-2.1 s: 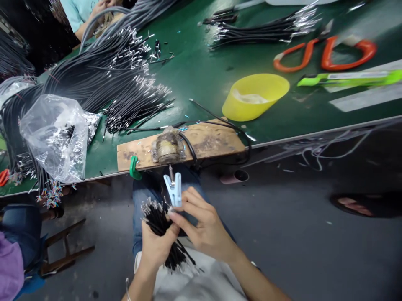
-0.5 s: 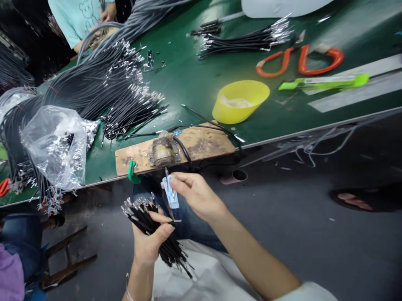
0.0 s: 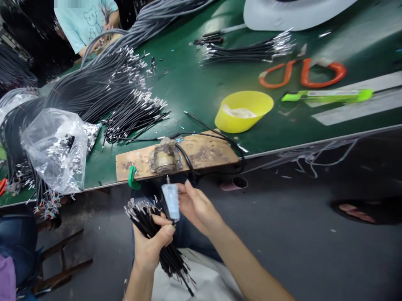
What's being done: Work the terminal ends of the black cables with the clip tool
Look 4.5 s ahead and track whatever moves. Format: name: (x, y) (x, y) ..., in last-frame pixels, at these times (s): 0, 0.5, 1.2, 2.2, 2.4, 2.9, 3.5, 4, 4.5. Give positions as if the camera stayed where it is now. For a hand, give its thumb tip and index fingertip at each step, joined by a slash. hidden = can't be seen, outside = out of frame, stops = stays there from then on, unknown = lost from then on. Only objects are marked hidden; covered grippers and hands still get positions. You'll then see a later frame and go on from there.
bundle of black cables: (159, 238) (165, 245) (167, 251) (162, 250) (164, 248) (156, 244) (164, 256) (153, 241) (157, 233)
right hand: (183, 182)/(172, 197) (167, 238)/(169, 239) (174, 223)/(181, 238) (170, 220)/(172, 225) (176, 218)/(177, 228) (182, 217)/(179, 216) (178, 227)/(178, 228) (172, 192)/(176, 207) (181, 184)/(165, 204)

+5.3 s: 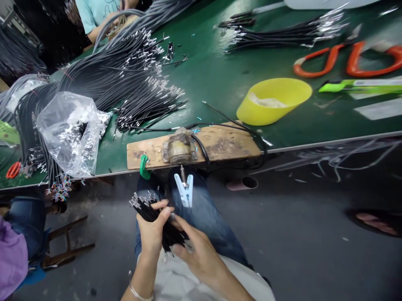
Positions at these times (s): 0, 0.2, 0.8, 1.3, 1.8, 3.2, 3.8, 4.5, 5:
bundle of black cables: (160, 222) (159, 223) (163, 233) (172, 240) (173, 234) (164, 229) (172, 244) (171, 237) (163, 228)
left hand: (170, 206)/(167, 203) (165, 205)/(167, 202) (177, 218)/(176, 219) (178, 216)/(182, 228) (184, 217)/(184, 231) (182, 219)/(179, 218) (178, 220)/(180, 230) (185, 218)/(184, 228) (183, 221)/(179, 220)
right hand: (168, 241)/(163, 213) (168, 234)/(161, 216) (175, 204)/(180, 216) (188, 206)/(182, 209) (194, 209)/(191, 217) (202, 200)/(201, 205) (185, 209)/(184, 222) (192, 211)/(190, 219) (195, 172)/(185, 188)

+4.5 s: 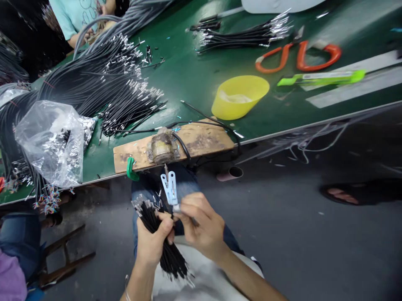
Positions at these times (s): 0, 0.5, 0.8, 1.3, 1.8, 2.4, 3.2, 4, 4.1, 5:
bundle of black cables: (161, 238) (153, 230) (157, 224) (160, 233) (170, 244) (163, 238) (157, 231) (156, 221) (155, 224) (170, 238)
left hand: (172, 218)/(174, 227) (171, 220)/(167, 220) (170, 210)/(168, 210) (177, 220)/(176, 216) (182, 229)/(178, 230) (169, 219)/(171, 230) (172, 219)/(174, 228) (172, 211)/(169, 212) (174, 216)/(170, 216) (180, 229)/(182, 230)
right hand: (177, 209)/(177, 218) (174, 173)/(169, 188) (172, 170)/(162, 185) (181, 198)/(183, 207) (172, 215)/(178, 226) (171, 211)/(171, 224) (172, 212)/(171, 218) (175, 167)/(164, 184) (179, 172)/(168, 185) (166, 226)/(172, 232)

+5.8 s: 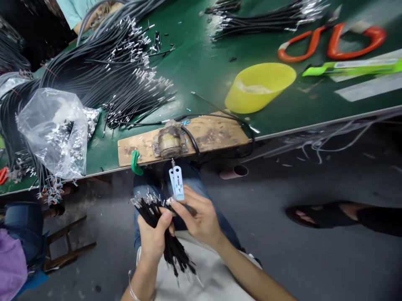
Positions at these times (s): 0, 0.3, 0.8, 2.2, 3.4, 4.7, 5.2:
bundle of black cables: (163, 232) (163, 232) (162, 229) (161, 222) (165, 234) (169, 237) (168, 232)
left hand: (170, 210)/(172, 218) (171, 210)/(174, 219) (175, 212)/(176, 221) (166, 199)/(161, 191) (171, 214)/(177, 221) (171, 211)/(171, 217) (178, 215)/(174, 222)
right hand: (174, 201)/(174, 213) (172, 202)/(170, 204) (176, 205)/(176, 212) (174, 227)/(173, 216) (170, 198)/(172, 207) (178, 200)/(180, 214) (178, 200)/(182, 213)

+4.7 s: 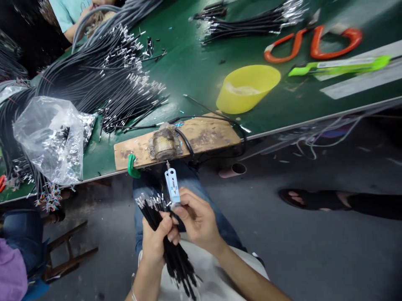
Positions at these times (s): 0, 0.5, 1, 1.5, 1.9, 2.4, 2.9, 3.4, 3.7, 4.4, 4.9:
bundle of black cables: (167, 241) (166, 235) (159, 228) (160, 221) (161, 229) (161, 229) (149, 222) (154, 228) (163, 234) stops
left hand: (168, 215)/(169, 220) (175, 218)/(172, 225) (179, 218)/(175, 224) (171, 211)/(168, 209) (178, 219)/(175, 221) (176, 218)/(173, 217) (162, 214)/(155, 212) (171, 214)/(171, 215) (177, 216)/(181, 220) (170, 212)/(177, 225) (175, 211)/(176, 223)
right hand: (174, 203)/(177, 217) (174, 202)/(179, 215) (178, 208)/(178, 212) (170, 169)/(162, 184) (191, 174)/(177, 182) (180, 206)/(173, 212) (169, 170)/(165, 184) (187, 180)/(180, 187) (169, 212)/(171, 216) (175, 204)/(171, 207) (181, 206)/(177, 214)

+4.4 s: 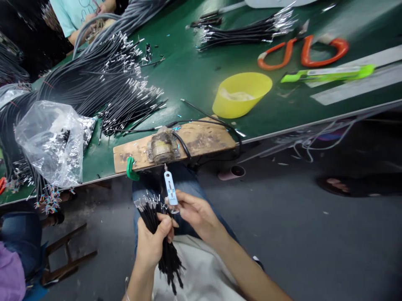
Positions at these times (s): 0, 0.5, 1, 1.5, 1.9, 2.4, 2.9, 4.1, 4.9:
bundle of black cables: (161, 235) (161, 233) (151, 228) (152, 221) (154, 229) (146, 229) (148, 222) (162, 235) (161, 237)
left hand: (168, 214)/(175, 227) (173, 213)/(174, 226) (174, 221)/(169, 221) (171, 212)/(164, 212) (173, 219)/(169, 219) (171, 219)/(167, 222) (171, 211)/(165, 212) (177, 221)/(179, 221) (166, 215)/(171, 226)
right hand: (173, 207)/(169, 209) (179, 209)/(175, 216) (174, 183)/(174, 192) (176, 166)/(160, 180) (177, 211)/(174, 210) (175, 176)/(164, 187) (177, 169)/(161, 184) (166, 213)/(169, 223) (171, 208)/(169, 219)

